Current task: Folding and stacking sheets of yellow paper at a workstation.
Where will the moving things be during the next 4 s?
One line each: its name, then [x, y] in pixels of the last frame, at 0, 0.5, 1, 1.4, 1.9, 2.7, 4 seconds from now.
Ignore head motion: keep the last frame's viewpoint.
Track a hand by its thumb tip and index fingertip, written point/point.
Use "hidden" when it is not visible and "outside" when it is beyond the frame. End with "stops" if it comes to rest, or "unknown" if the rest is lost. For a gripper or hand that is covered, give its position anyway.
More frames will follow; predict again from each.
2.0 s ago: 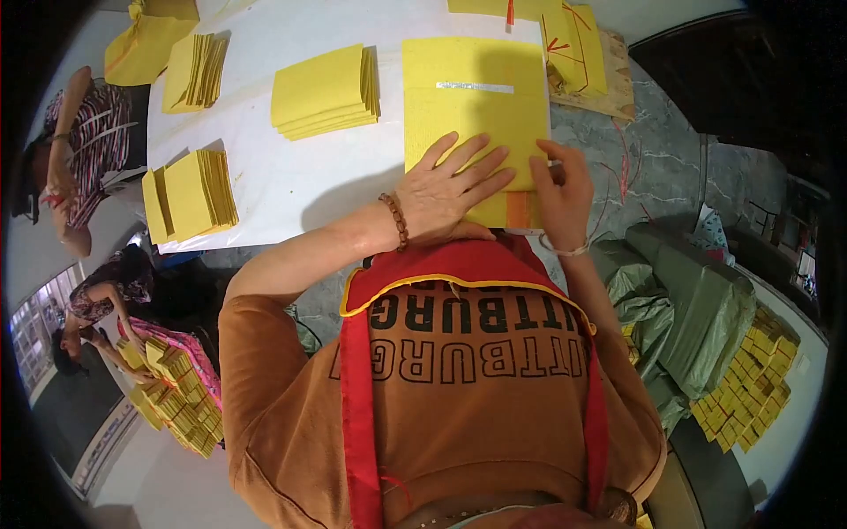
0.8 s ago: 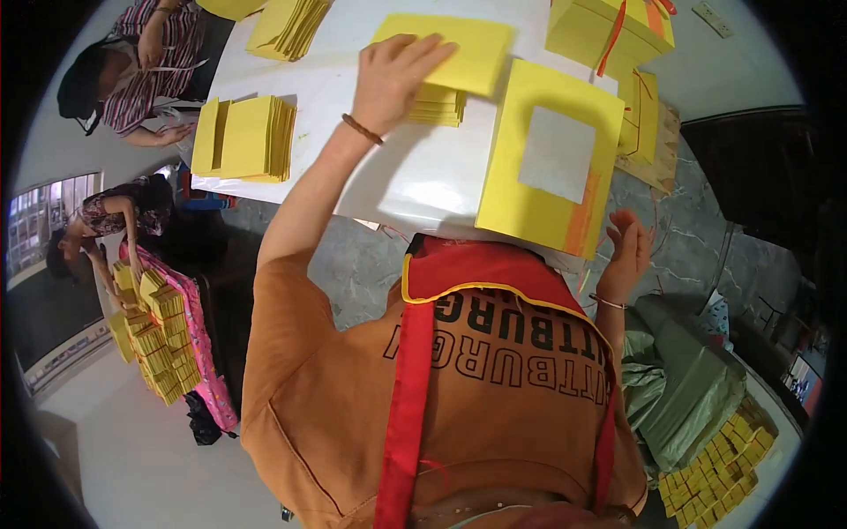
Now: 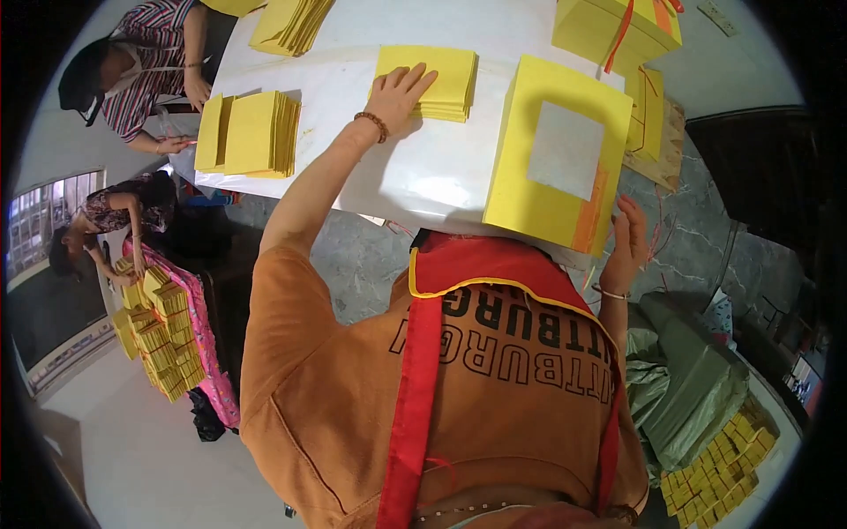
left hand: [414, 111]/[434, 74] [499, 162]/[526, 129] [532, 236]/[553, 204] [545, 220]/[547, 213] [542, 205]/[541, 203] [498, 166]/[530, 161] [527, 149]/[519, 128]
right hand: [621, 218]/[619, 201] [604, 214]/[603, 200] [600, 207]/[597, 195] [602, 207]/[598, 195] [603, 205]/[597, 194] [591, 213]/[604, 201] [598, 186]/[612, 163]

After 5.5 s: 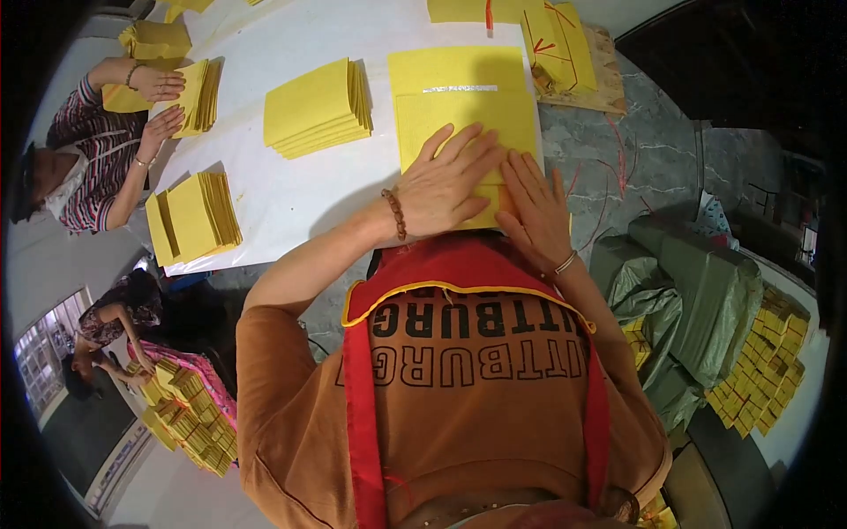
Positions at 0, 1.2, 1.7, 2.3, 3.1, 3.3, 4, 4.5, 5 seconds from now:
yellow paper sheets with silver foil: [466, 138] [316, 99] [329, 106] [308, 103] stops
left hand: [485, 205]/[499, 153] [315, 120]/[329, 89] [337, 142]/[338, 104] [433, 174]/[447, 138] [472, 207]/[467, 195] [466, 194]/[459, 190] [460, 191]/[459, 191] [462, 197]/[461, 190] [408, 172]/[437, 152]
right hand: [499, 211]/[506, 164] [546, 166]/[537, 150] [527, 170]/[521, 157] [532, 175]/[533, 156] [533, 166]/[519, 159] [532, 164]/[518, 158] [553, 171]/[525, 163] [517, 184]/[520, 164] [519, 176]/[526, 161]

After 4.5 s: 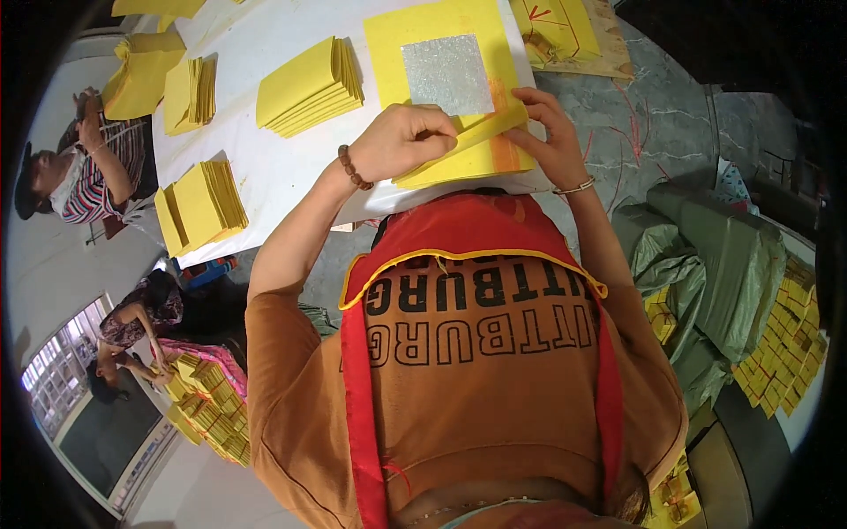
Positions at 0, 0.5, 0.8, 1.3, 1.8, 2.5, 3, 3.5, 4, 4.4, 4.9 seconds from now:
yellow paper sheets with silver foil: [445, 77] [446, 93] [441, 108] [445, 88] [440, 82] [438, 76] [432, 89] [269, 78] [293, 86] stops
left hand: [451, 147]/[450, 142] [394, 130]/[421, 105] [404, 167]/[411, 148] [404, 108]/[407, 116] [401, 101]/[399, 101] [469, 124]/[464, 78] [467, 134]/[479, 94] [292, 84]/[306, 48] [308, 107]/[310, 78] [325, 107]/[311, 82] [319, 105]/[309, 86]
right hand: [512, 133]/[512, 112] [512, 124]/[516, 108] [513, 159]/[508, 144] [507, 115]/[514, 84] [504, 102]/[509, 75] [490, 157]/[489, 117] [502, 165]/[505, 111] [578, 123]/[577, 87] [557, 127]/[536, 105] [550, 123]/[529, 107] [538, 126]/[521, 110]

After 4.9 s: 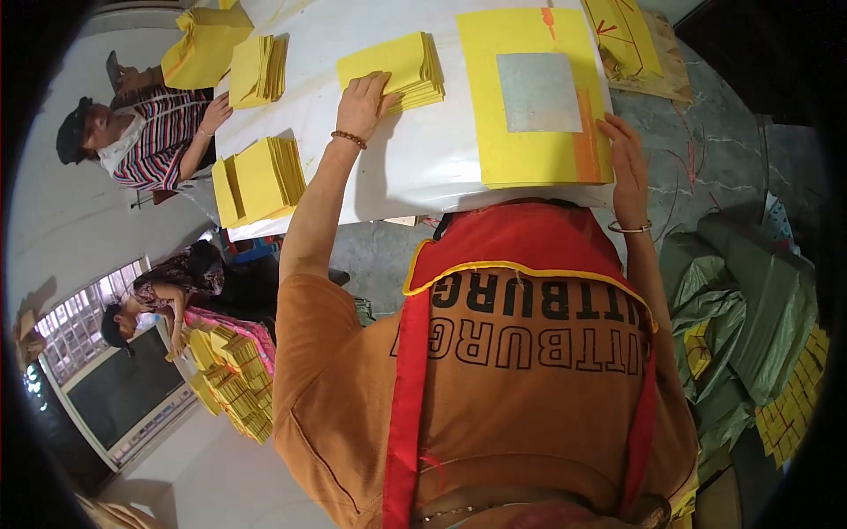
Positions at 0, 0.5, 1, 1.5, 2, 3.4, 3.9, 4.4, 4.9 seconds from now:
yellow paper sheets with silver foil: [535, 97] [535, 97] [535, 97] [535, 97] [540, 91] [538, 92] [535, 88] [541, 135] [536, 104]
left hand: [396, 94]/[388, 74] [403, 99]/[391, 68] [401, 100]/[394, 70] [435, 88]/[420, 48] [555, 172]/[558, 151] [543, 140]/[542, 142] [500, 141]/[519, 111] [502, 176]/[516, 159] [501, 118]/[498, 123]
right hand: [616, 141]/[599, 123] [608, 143]/[597, 124] [606, 144]/[598, 126] [606, 135]/[591, 122] [608, 127]/[588, 123] [585, 152]/[585, 131] [590, 143]/[586, 127] [595, 169]/[585, 152] [587, 124]/[589, 99]

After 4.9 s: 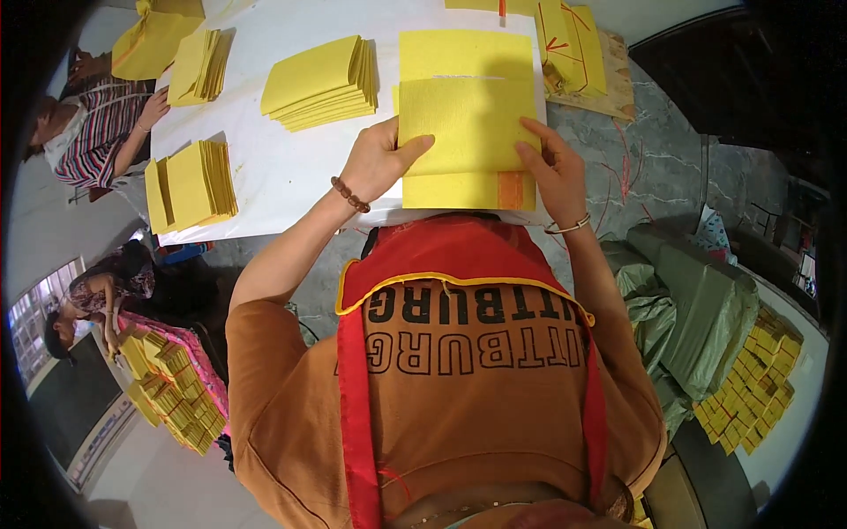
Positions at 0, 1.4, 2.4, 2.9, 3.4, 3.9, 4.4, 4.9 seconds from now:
yellow paper sheets with silver foil: [467, 127] [463, 126] [371, 130] [339, 158] [329, 156] stops
right hand: [518, 147]/[524, 122] [511, 172]/[517, 142] [578, 148]/[554, 128] [567, 148]/[548, 135] [527, 159]/[525, 147] stops

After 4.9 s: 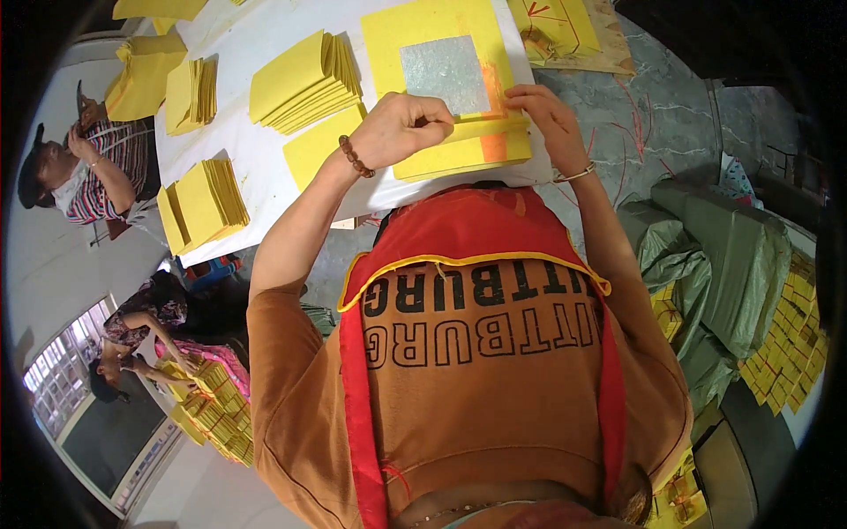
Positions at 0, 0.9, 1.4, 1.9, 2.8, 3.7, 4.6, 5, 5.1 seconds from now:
yellow paper sheets with silver foil: [442, 78] [457, 125] [454, 80] [453, 84] [451, 87] [315, 139] [343, 156] stops
left hand: [442, 130]/[444, 134] [401, 159]/[424, 138] [408, 104]/[399, 117] [406, 103]/[376, 58] [477, 151]/[482, 98] [321, 167]/[311, 134] [319, 164]/[316, 160] [325, 166]/[304, 160] [322, 169]/[304, 157]
right hand: [518, 112]/[511, 104] [516, 141]/[504, 124] [503, 105]/[520, 54] [508, 97]/[505, 76] [505, 141]/[505, 107] [461, 189]/[410, 162] [364, 173]/[373, 154] stops

